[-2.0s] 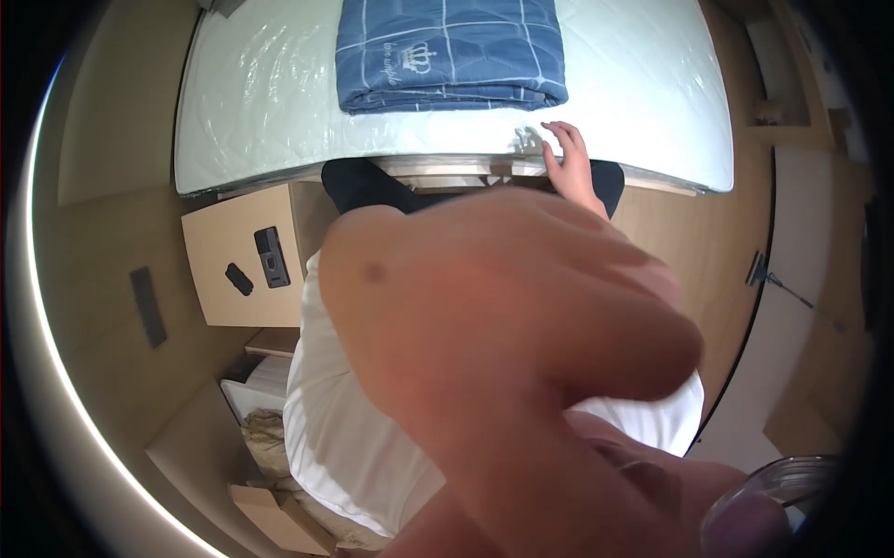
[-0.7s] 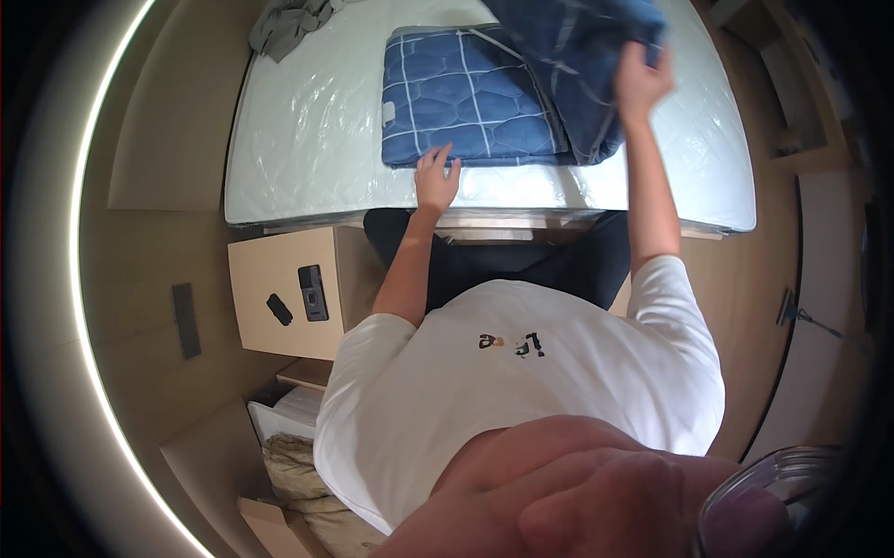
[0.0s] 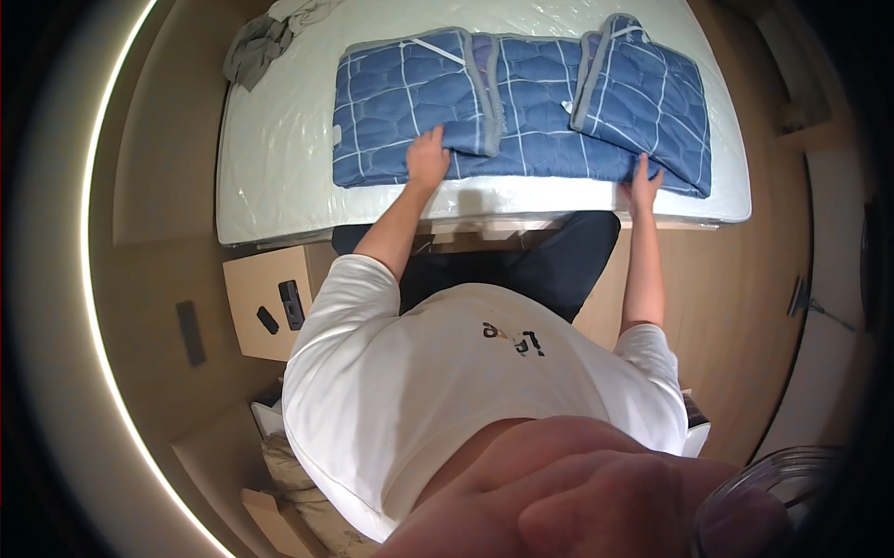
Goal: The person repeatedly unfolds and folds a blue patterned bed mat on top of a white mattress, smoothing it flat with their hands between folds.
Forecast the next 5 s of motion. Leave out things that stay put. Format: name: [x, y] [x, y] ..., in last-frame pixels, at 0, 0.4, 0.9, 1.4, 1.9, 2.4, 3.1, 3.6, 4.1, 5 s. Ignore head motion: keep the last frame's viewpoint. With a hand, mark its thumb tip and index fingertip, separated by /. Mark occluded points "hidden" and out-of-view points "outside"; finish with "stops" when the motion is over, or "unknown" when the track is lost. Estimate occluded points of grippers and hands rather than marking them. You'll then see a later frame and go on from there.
blue checked quilted bed mat: [522, 109] [435, 108] [439, 96] [505, 105] [583, 111] [620, 111] [532, 84] [558, 111] [543, 196] [347, 73]
left hand: [445, 149]/[438, 123] [280, 122]/[265, 108] [247, 176]/[245, 189] [460, 206]/[448, 202] [478, 212]/[468, 206] [496, 139]/[466, 127] [506, 147]/[483, 125] [342, 121]/[350, 122] [267, 254]/[273, 239] [133, 231]/[138, 211]
right hand: [639, 154]/[659, 169] [611, 161]/[626, 155] [595, 158]/[609, 149] [608, 152]/[627, 149] [768, 135]/[774, 133] [748, 171]/[763, 180] [599, 72]/[590, 45] [723, 217]/[722, 224] [775, 243]/[767, 234] [843, 191]/[831, 178]

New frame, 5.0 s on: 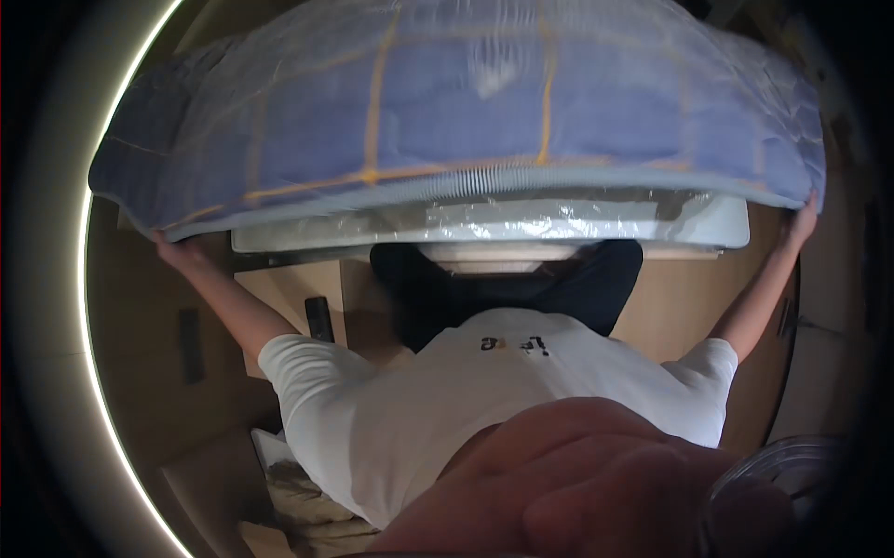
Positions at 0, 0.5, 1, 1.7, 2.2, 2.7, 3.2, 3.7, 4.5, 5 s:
blue checked quilted bed mat: [468, 91] [485, 142] [484, 178] [459, 177] [479, 150] [472, 165] [422, 168] [420, 176] [506, 167] [551, 168]
left hand: [151, 228]/[157, 209] [272, 247]/[286, 239] [233, 301]/[237, 290] [215, 297]/[222, 288] [252, 111]/[254, 118] [365, 191]/[356, 175] [297, 204]/[285, 195] [234, 222]/[241, 232] [441, 233]/[435, 205] [437, 230]/[426, 205]
right hand: [812, 188]/[801, 179] [703, 195]/[701, 193] [748, 203]/[740, 200] [764, 224]/[758, 220] [714, 103]/[722, 117] [547, 172]/[559, 153] [490, 191]/[497, 167] unknown

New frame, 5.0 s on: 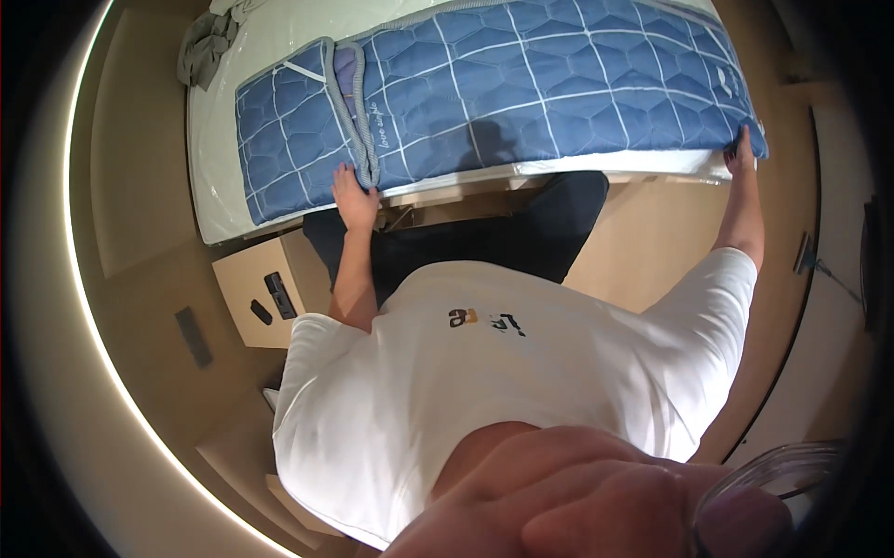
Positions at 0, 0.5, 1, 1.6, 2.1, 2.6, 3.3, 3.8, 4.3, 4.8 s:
blue checked quilted bed mat: [489, 91] [444, 98] [388, 112] [388, 111] [452, 84] [331, 129] [328, 131] [344, 114] [349, 112] [353, 117]
left hand: [368, 190]/[349, 168] [370, 179]/[352, 148] [379, 169]/[371, 142] [391, 179]/[370, 150] [405, 141]/[388, 110] [420, 144]/[415, 114] [387, 178]/[373, 159] [270, 170]/[284, 169] [283, 171]/[286, 175] [282, 172]/[283, 173]
right hand: [737, 121]/[727, 127] [622, 88]/[642, 56] [483, 160]/[453, 138] [558, 93]/[578, 73] [685, 48]/[705, 65] [279, 126]/[306, 94] [296, 183]/[295, 171] [447, 144]/[471, 133] [439, 170]/[474, 131] [455, 168]/[479, 131]

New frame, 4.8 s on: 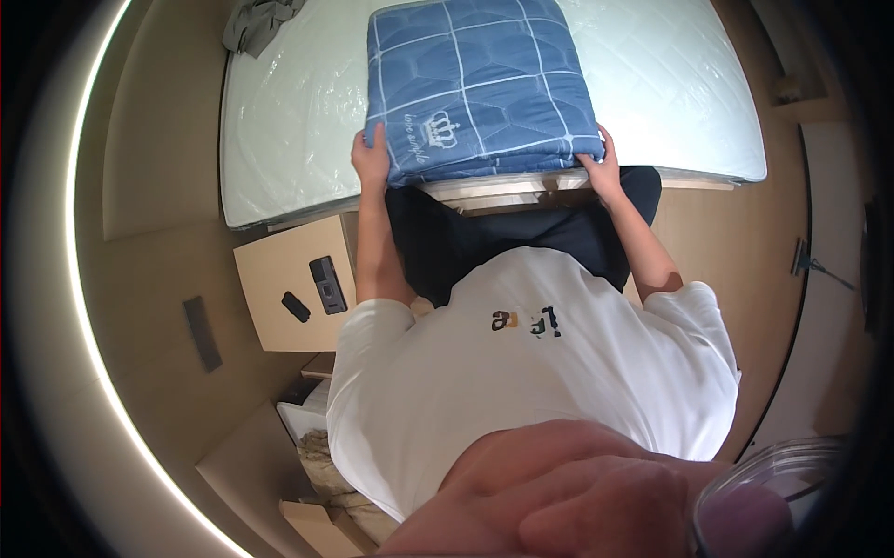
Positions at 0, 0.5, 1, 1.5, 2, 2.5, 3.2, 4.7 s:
blue checked quilted bed mat: [481, 84] [476, 74] [479, 77] [476, 78] [475, 92] [562, 87] [419, 78] [593, 78]
left hand: [378, 126]/[369, 133] [387, 131]/[381, 137] [383, 142]/[381, 152] [394, 155]/[390, 159] [445, 124]/[437, 115] [525, 160]/[514, 130] [183, 152]/[173, 160] [529, 106]/[510, 88]
right hand: [573, 151]/[595, 123] [573, 143]/[588, 132] [579, 153]/[593, 136] [480, 168]/[477, 115] [486, 58]/[493, 39] [694, 119]/[716, 146] [661, 133]/[693, 143] [686, 105]/[688, 104]

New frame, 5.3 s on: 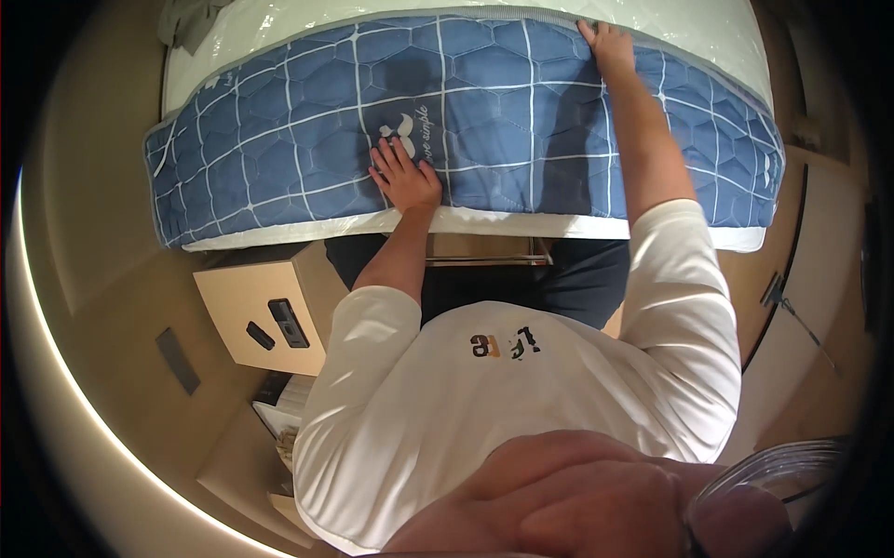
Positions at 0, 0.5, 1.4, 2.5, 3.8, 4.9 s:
blue checked quilted bed mat: [468, 112] [499, 156] [439, 154] [402, 122] [352, 159] [293, 169]
left hand: [422, 161]/[392, 138] [244, 155]/[260, 154] [187, 231]/[196, 221] [210, 269]/[217, 254] [226, 123]/[229, 117] [169, 261]/[178, 255]
right hand: [601, 50]/[578, 19] [687, 263]/[694, 256] [738, 207]/[732, 201] [723, 152]/[724, 150] [672, 97]/[695, 87] [409, 167]/[437, 137]

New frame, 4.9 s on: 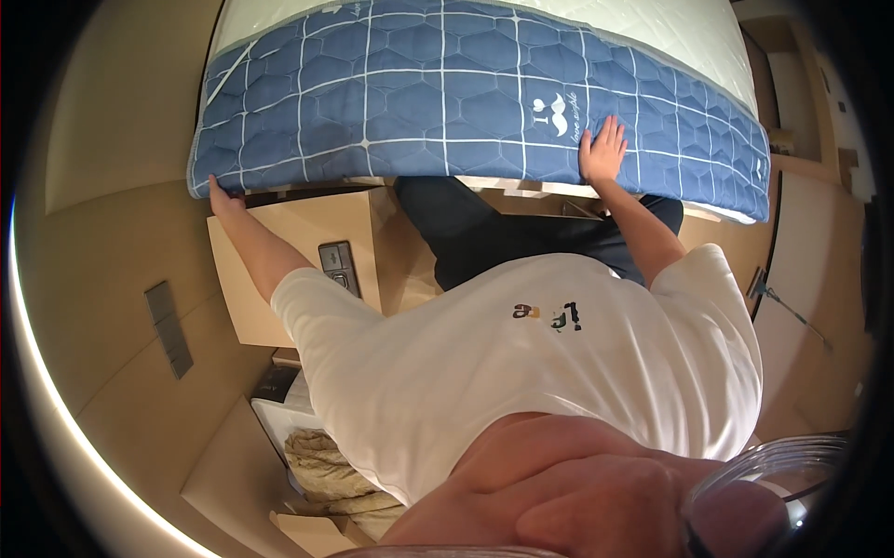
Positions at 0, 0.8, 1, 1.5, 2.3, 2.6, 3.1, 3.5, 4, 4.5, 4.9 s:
blue checked quilted bed mat: [489, 95] [603, 120] [616, 132] [646, 136] [590, 117] [592, 117] [557, 98] [608, 112] [551, 92] [546, 87] [538, 78]
left hand: [212, 173]/[223, 174] [522, 184]/[529, 163] [519, 180]/[524, 154] [521, 179]/[523, 127] [532, 175]/[544, 136] [550, 178]/[561, 137] [547, 168]/[553, 133] [623, 180]/[619, 153] [428, 149]/[417, 139] [454, 101]/[435, 99] [419, 98]/[412, 102]
right hand: [587, 132]/[613, 117] [632, 183]/[642, 161] [714, 200]/[726, 211] [767, 212]/[759, 207] [634, 193]/[636, 164] [636, 200]/[640, 174] [713, 144]/[715, 153] [753, 143]/[755, 156] [476, 73]/[497, 62] [625, 147]/[637, 139] [629, 147]/[620, 146]

